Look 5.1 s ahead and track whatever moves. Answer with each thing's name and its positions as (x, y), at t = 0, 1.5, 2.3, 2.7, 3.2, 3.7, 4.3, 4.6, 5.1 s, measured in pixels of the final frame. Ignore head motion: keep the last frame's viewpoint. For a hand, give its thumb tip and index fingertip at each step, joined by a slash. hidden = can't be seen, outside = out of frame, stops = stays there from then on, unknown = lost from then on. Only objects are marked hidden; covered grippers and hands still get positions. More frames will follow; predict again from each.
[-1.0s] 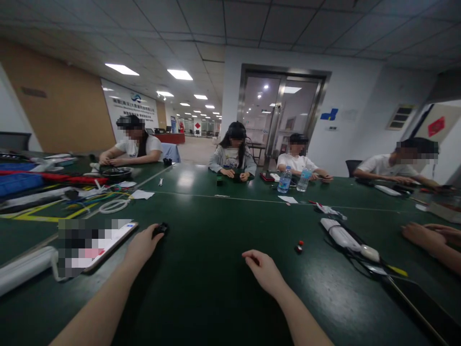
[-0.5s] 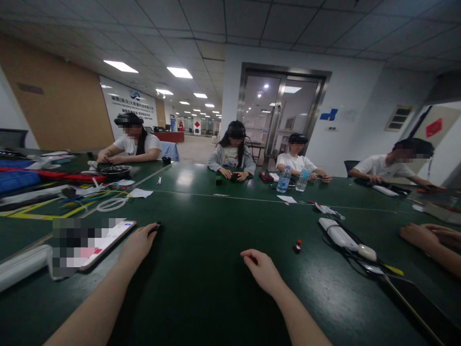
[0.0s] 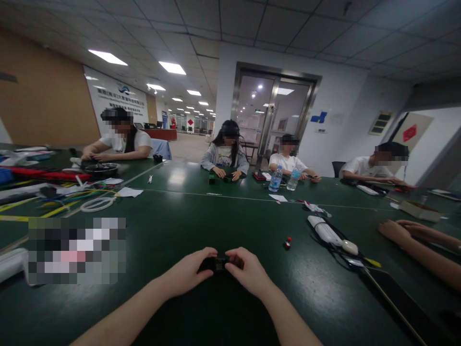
tiny silver metal piece: hidden hidden (241, 241) (236, 249) (228, 260) (219, 272) stops
right hand: (228, 267)/(225, 256) (255, 238)/(257, 235) (243, 244)/(242, 239) (220, 275)/(216, 269) (220, 277)/(216, 271) (220, 279)/(215, 271) (221, 271)/(216, 269) stops

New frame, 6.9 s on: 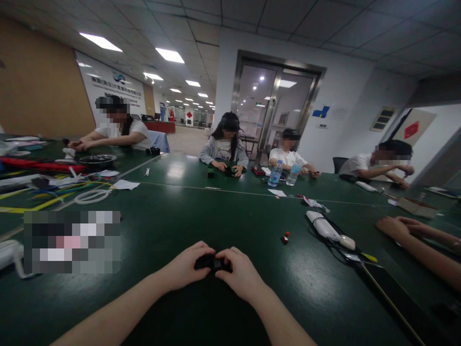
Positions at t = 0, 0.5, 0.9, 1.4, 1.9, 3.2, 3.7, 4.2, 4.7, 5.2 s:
small black device: (210, 261) (213, 261) (168, 224) (147, 222) (146, 222) hidden hidden (141, 222) (213, 261) (215, 261)
left hand: (209, 270)/(218, 258) (207, 271)/(219, 265) (165, 229)/(171, 221) (148, 223)/(150, 219) (147, 222)/(150, 219) unknown
right hand: (219, 275)/(216, 261) (224, 265)/(219, 263) (237, 251)/(232, 249) (236, 252)/(231, 250) (235, 252)/(231, 251) (236, 254)/(231, 251) (235, 254)/(230, 251) (234, 254)/(230, 251) (220, 276)/(214, 266) (256, 231)/(256, 227)

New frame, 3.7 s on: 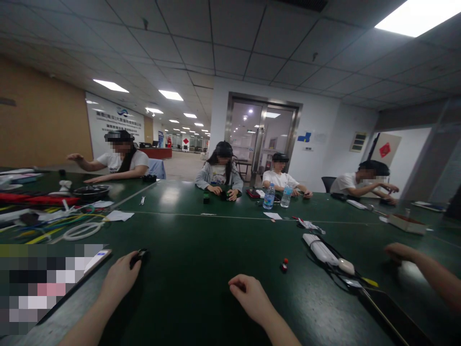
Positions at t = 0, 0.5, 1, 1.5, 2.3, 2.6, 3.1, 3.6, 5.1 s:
small black device: hidden (131, 258) (209, 299) stops
right hand: (233, 288)/(228, 285) (232, 288)/(227, 285) (216, 318)/(210, 305) (253, 260)/(253, 255) (257, 258)/(256, 255) (256, 259)/(258, 254) (254, 258)/(254, 256) stops

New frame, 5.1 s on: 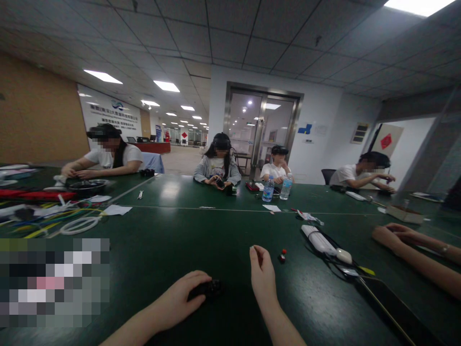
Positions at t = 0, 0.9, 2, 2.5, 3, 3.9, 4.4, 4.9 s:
tiny silver metal piece: hidden (252, 248) (227, 264) hidden hidden hidden hidden hidden
right hand: (253, 249)/(252, 247) (253, 250)/(252, 247) (228, 268)/(226, 261) (216, 293)/(210, 288) (214, 296)/(209, 290) (233, 275)/(228, 270) stops

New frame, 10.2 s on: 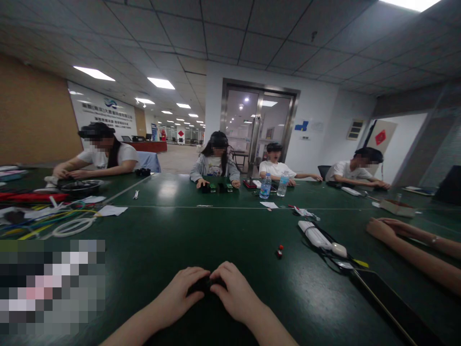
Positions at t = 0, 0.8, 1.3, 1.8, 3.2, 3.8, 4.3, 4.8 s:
small black device: (205, 284) (204, 283) (203, 282) (202, 280) (202, 282) (202, 283) (197, 272) (125, 251)
tiny silver metal piece: hidden (248, 249) (251, 244) (254, 245) (214, 272) hidden hidden hidden
left hand: (202, 296)/(212, 275) (202, 295)/(211, 274) (201, 295)/(209, 272) (199, 293)/(206, 271) (200, 292)/(210, 275) (201, 292)/(211, 277) (192, 283)/(204, 276) (122, 252)/(123, 247)
right hand: (215, 289)/(210, 285) (251, 246)/(244, 247) (252, 244)/(251, 243) (259, 245)/(252, 246) (217, 278)/(215, 271) (208, 291)/(204, 285) (222, 283)/(219, 270) (231, 273)/(227, 268)

